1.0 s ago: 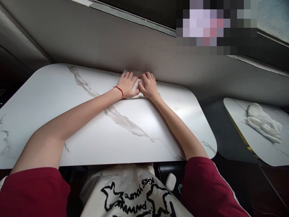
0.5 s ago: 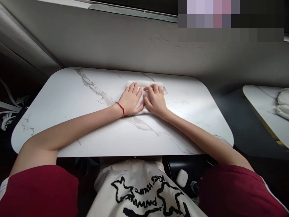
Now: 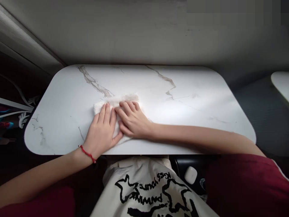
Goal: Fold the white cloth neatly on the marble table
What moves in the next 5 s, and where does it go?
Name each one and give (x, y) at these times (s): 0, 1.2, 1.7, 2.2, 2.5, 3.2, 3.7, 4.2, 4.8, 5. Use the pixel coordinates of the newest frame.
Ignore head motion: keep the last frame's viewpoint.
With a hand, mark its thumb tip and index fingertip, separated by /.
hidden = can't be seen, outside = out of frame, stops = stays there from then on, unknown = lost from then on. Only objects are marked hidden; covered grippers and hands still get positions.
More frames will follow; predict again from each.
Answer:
white cloth: (116, 116) (58, 127) (76, 80) (97, 121) (95, 113) (134, 83) (123, 105) (144, 76) (161, 126) (161, 131)
left hand: (121, 128)/(119, 108) (53, 129)/(57, 131) (81, 85)/(74, 78) (94, 127)/(96, 113) (97, 122)/(94, 112) (134, 91)/(134, 83) (127, 108)/(124, 98) (142, 72)/(140, 65) (155, 118)/(161, 105) (160, 122)/(163, 107)
right hand: (118, 121)/(113, 111) (54, 132)/(57, 125) (78, 85)/(74, 78) (100, 133)/(95, 115) (101, 127)/(94, 113) (138, 94)/(137, 87) (131, 115)/(123, 100) (148, 83)/(145, 74) (156, 125)/(159, 127) (163, 125)/(167, 126)

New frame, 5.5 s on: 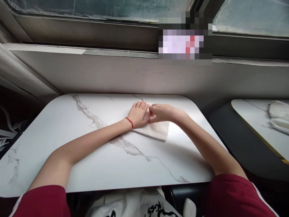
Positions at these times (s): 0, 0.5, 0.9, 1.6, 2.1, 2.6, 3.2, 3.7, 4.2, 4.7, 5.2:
white cloth: (151, 123) (155, 108) (162, 124) (178, 118) (172, 105) (182, 122) (196, 137) (168, 102) (154, 126) (147, 131) (125, 103)
left hand: (149, 115)/(148, 107) (153, 102)/(151, 97) (160, 118)/(158, 112) (178, 121)/(177, 113) (170, 106)/(168, 99) (181, 128)/(179, 115) (190, 146)/(192, 131) (165, 109)/(167, 101) (147, 134)/(150, 124) (141, 138)/(142, 129) (122, 108)/(122, 102)
right hand: (152, 120)/(153, 118) (156, 106)/(156, 101) (165, 119)/(165, 121) (181, 123)/(183, 122) (173, 108)/(173, 102) (184, 130)/(185, 122) (194, 142)/(196, 133) (173, 105)/(171, 98) (155, 122)/(158, 126) (144, 122)/(146, 125) (123, 95)/(125, 96)

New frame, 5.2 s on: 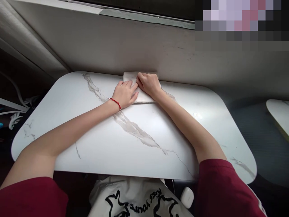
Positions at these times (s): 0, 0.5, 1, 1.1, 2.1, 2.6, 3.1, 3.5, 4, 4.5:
white cloth: (140, 87) (140, 86) (130, 129) (128, 143) (113, 99) (104, 88) (85, 108) (76, 142) (106, 91) (115, 105)
left hand: (138, 93)/(137, 86) (137, 93)/(134, 83) (121, 132)/(122, 129) (120, 143)/(125, 139) (114, 103)/(106, 95) (112, 80)/(102, 79) unknown
right hand: (139, 78)/(140, 80) (140, 79)/(139, 80) (130, 125)/(129, 127) (129, 136)/(130, 136) (107, 91)/(112, 90) (101, 77)/(104, 79) (76, 99)/(80, 96) (62, 137)/(66, 129) (100, 85)/(101, 83) (109, 101)/(108, 96)

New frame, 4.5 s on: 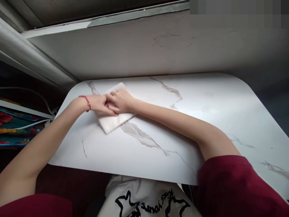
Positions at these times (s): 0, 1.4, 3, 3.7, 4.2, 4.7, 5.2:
white cloth: (115, 108) (144, 94) (172, 88) (174, 133) (199, 120) (208, 97) (208, 97)
right hand: (108, 106)/(108, 101) (142, 86)/(143, 87) (177, 75)/(173, 77) (185, 118)/(186, 122) (211, 110)/(210, 109) (221, 91)/(218, 87) (219, 94)/(214, 91)

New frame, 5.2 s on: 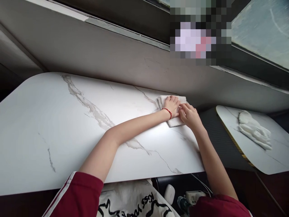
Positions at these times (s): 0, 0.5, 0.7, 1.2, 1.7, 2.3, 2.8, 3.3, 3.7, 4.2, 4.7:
white cloth: (174, 110) (194, 142) (198, 151) (173, 108) (167, 101) (166, 112) (164, 138) (151, 109) (144, 97) (144, 96) (148, 136)
left hand: (180, 111)/(177, 102) (190, 146)/(191, 131) (192, 154)/(195, 141) (173, 108)/(171, 100) (166, 99)/(163, 93) (165, 113)/(163, 103) (160, 137)/(162, 123) (147, 110)/(146, 99) (140, 94)/(140, 89) (142, 95)/(141, 90) (144, 139)/(144, 123)
right hand: (180, 109)/(177, 106) (192, 144)/(193, 149) (196, 151)/(196, 157) (175, 106)/(175, 109) (169, 96)/(167, 98) (169, 109)/(169, 110) (161, 130)/(164, 134) (150, 104)/(149, 107) (142, 90)/(142, 91) (141, 87)/(142, 89) (146, 132)/(145, 130)

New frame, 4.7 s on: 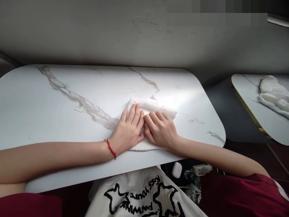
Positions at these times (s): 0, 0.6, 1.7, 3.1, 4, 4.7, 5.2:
white cloth: (148, 125) (115, 78) (107, 144) (61, 84) (12, 151) (68, 77) (63, 86)
left hand: (144, 128)/(143, 110) (114, 79)/(112, 71) (102, 147)/(94, 127) (61, 89)/(51, 76) (9, 156)/outside (65, 76)/(60, 66) (59, 89)/(52, 76)
right hand: (145, 121)/(144, 119) (111, 71)/(113, 72) (96, 144)/(96, 132) (68, 87)/(64, 82) (27, 165)/(13, 147) (75, 84)/(67, 73) (71, 98)/(61, 86)

